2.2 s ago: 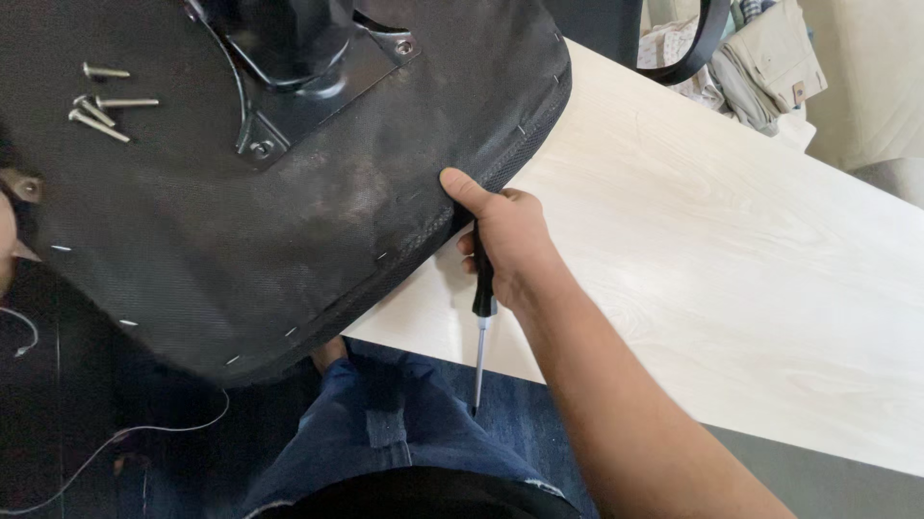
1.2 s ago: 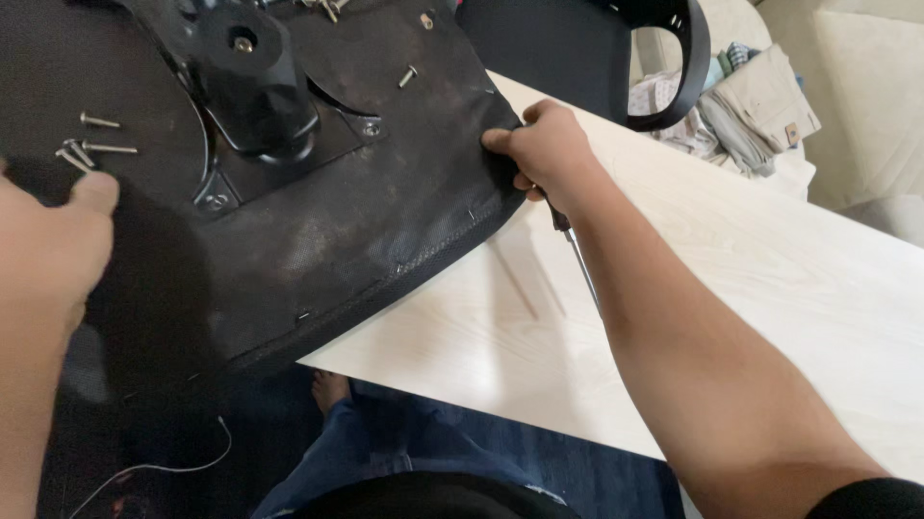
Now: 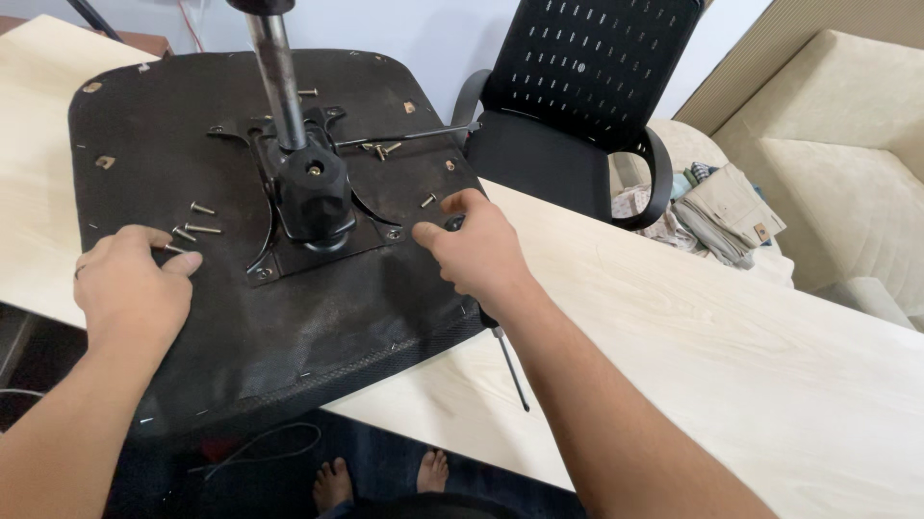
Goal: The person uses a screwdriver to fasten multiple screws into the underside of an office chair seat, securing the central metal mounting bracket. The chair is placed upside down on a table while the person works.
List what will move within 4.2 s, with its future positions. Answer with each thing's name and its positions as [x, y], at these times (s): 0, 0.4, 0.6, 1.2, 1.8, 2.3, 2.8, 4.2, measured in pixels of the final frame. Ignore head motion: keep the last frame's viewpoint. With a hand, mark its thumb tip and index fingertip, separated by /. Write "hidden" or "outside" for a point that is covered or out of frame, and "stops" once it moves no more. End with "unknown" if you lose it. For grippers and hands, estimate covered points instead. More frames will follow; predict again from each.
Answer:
black-handled screwdriver: [488, 316] [428, 306] [426, 304] [390, 290] [292, 146] [256, 149] [241, 138] [191, 146]
long silver screw: [176, 249] [228, 274] [230, 272] [242, 260] [239, 246] [229, 244] [234, 245] hidden
left hand: [192, 260]/[159, 245] [250, 273]/[238, 259] [250, 268]/[243, 250] [260, 265]/[264, 246] [269, 264]/[262, 257] [263, 259]/[256, 246] [266, 260]/[261, 244] [276, 265]/[262, 259]
right hand: [419, 236]/[448, 213] [374, 223]/[396, 201] [376, 218]/[394, 198] [348, 224]/[358, 187] [261, 117]/[280, 73] [220, 129]/[230, 78] [206, 130]/[199, 68] [169, 163]/[147, 141]

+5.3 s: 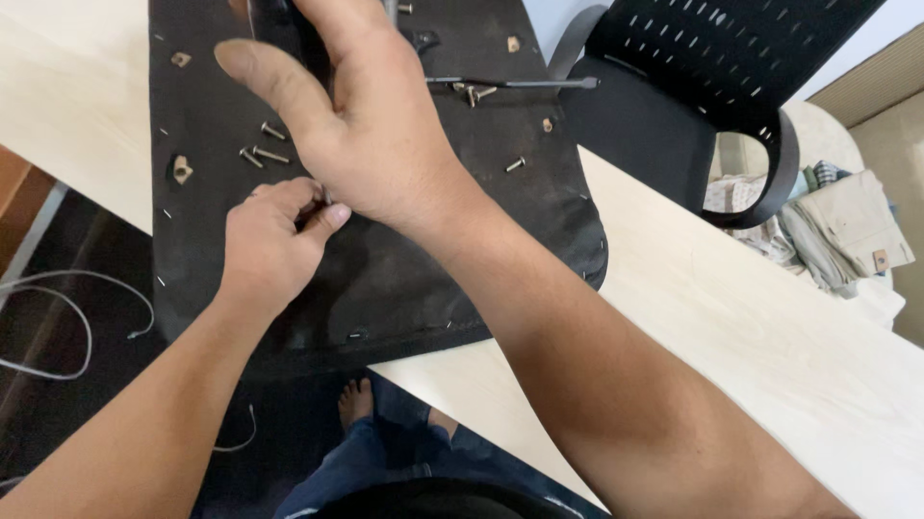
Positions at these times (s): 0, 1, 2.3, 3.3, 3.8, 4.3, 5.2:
black-handled screwdriver: [296, 65] hidden [287, 85] [290, 99] [302, 92] [307, 111] [282, 102]

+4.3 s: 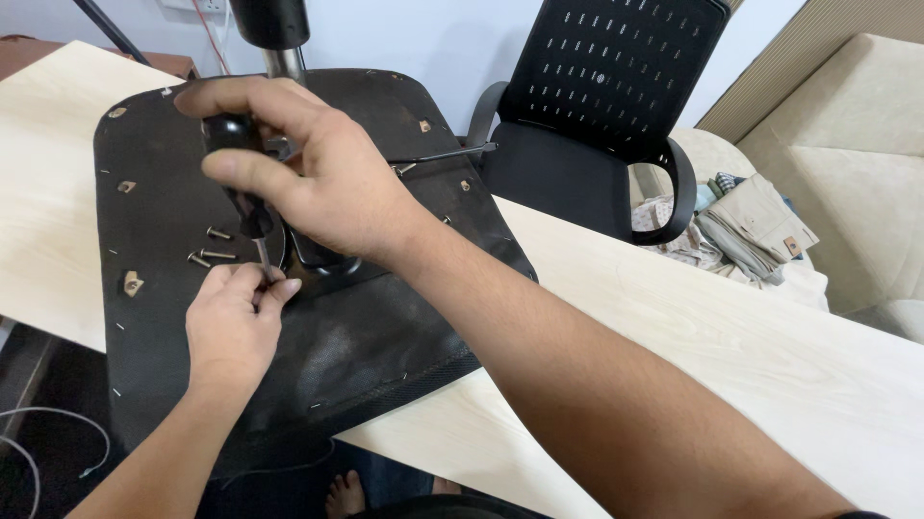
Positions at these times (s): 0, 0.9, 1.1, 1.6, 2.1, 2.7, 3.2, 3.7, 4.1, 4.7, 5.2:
black-handled screwdriver: [248, 205] [226, 202] [232, 212] [212, 198] hidden hidden hidden hidden hidden hidden hidden
left hand: [293, 283]/[278, 282] [291, 284]/[280, 275] [294, 283]/[275, 283] [289, 284]/[274, 284] [298, 281]/[268, 243] [279, 305]/[255, 278] [278, 298]/[255, 278] [277, 297]/[254, 285] [276, 297]/[255, 291] [274, 293]/[254, 295] [275, 286]/[257, 295]
right hand: [215, 168]/[193, 109] [199, 199]/[156, 149] [205, 196]/[152, 155] [200, 212]/[153, 155] [221, 254]/[213, 231] [240, 300]/[250, 279] [234, 309]/[246, 290] [219, 304]/[232, 289] [230, 303]/[236, 291] [232, 289]/[243, 289] [234, 298]/[253, 311]

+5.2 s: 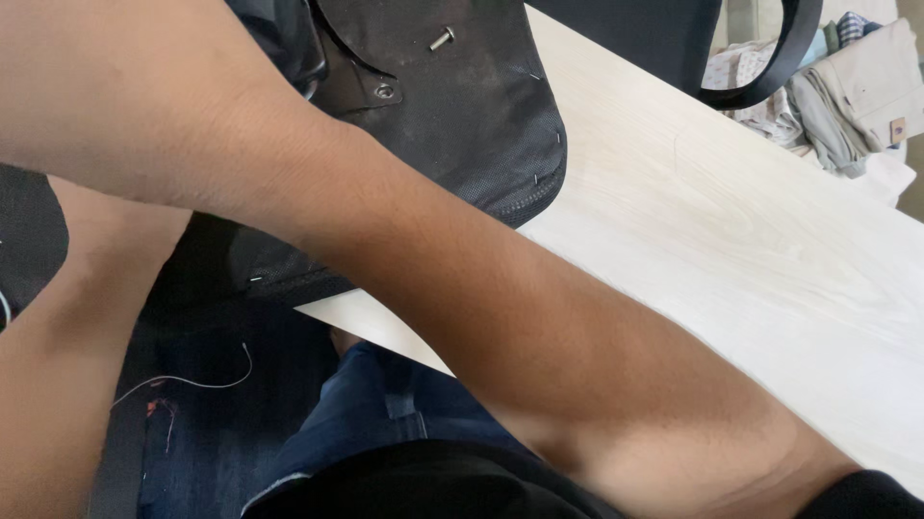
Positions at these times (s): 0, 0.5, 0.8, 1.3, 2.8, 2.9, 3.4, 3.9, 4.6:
black-handled screwdriver: hidden hidden [41, 22] outside outside outside outside outside outside
long silver screw: hidden hidden hidden hidden [135, 114] [131, 118] [131, 115] [127, 115] [112, 123]
left hand: [175, 118]/[149, 126] [154, 109]/[144, 119] [152, 105]/[145, 95] [149, 107]/[145, 102] [145, 121]/[117, 92] [147, 126]/[116, 89] [141, 123]/[118, 99] [150, 119]/[121, 100] [140, 123]/[122, 102]
right hand: outside/[49, 140] outside outside outside outside outside outside outside outside

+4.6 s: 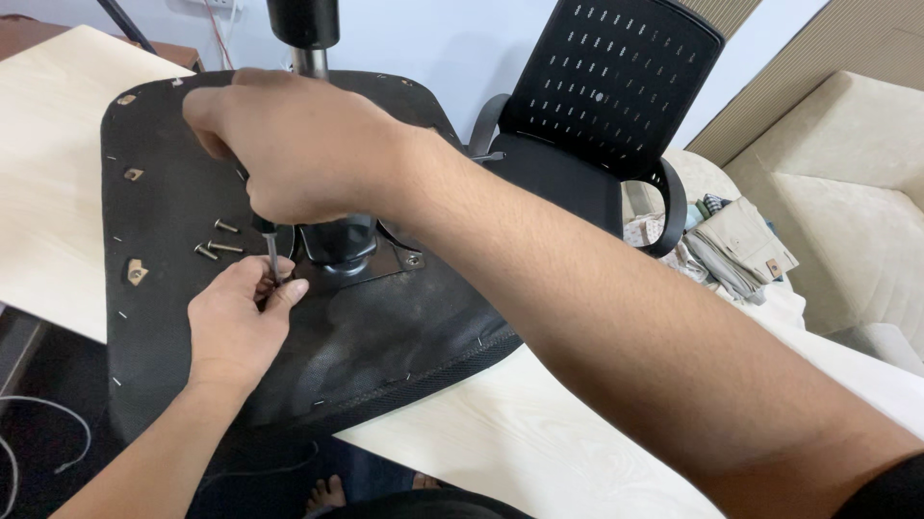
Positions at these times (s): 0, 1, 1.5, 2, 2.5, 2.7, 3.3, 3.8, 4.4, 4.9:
black-handled screwdriver: [263, 216] [278, 243] [277, 227] [274, 251] [274, 243] [281, 247] [277, 234] [272, 253] [271, 275] [268, 262]
right hand: [277, 172]/[240, 146] [263, 189]/[227, 151] [272, 178]/[253, 129] [234, 183]/[246, 147] [248, 187]/[261, 161] [272, 194]/[265, 154] [280, 194]/[257, 159] [269, 192]/[247, 144] [266, 227]/[254, 167] [263, 210]/[251, 171]

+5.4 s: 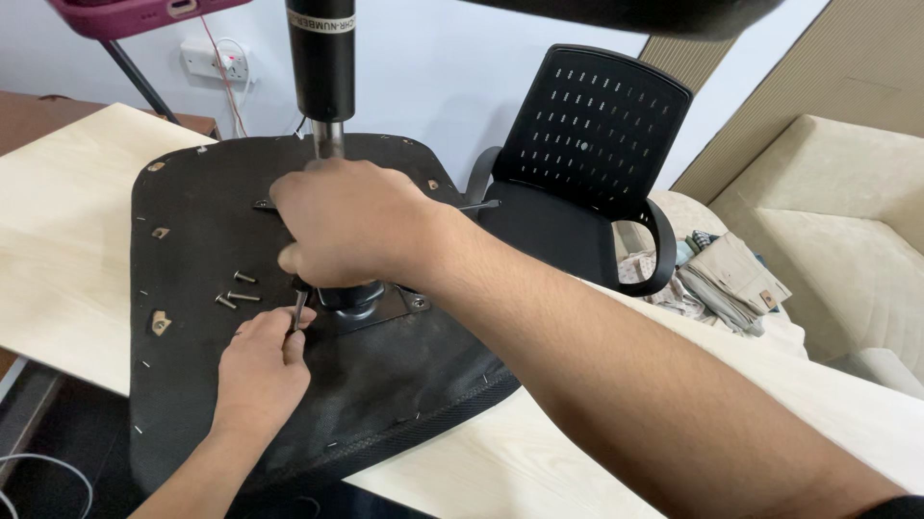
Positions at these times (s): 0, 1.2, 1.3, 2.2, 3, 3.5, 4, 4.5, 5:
black-handled screwdriver: [302, 285] [294, 298] [292, 304] [305, 305] [296, 315] [303, 325] [299, 325] hidden hidden
right hand: [303, 254]/[305, 223] [300, 270]/[280, 217] [301, 293]/[276, 240] [295, 271]/[297, 239] [290, 267]/[276, 231] [268, 280]/[262, 255] [291, 277]/[273, 232] [285, 280]/[249, 228] [295, 285]/[282, 237]

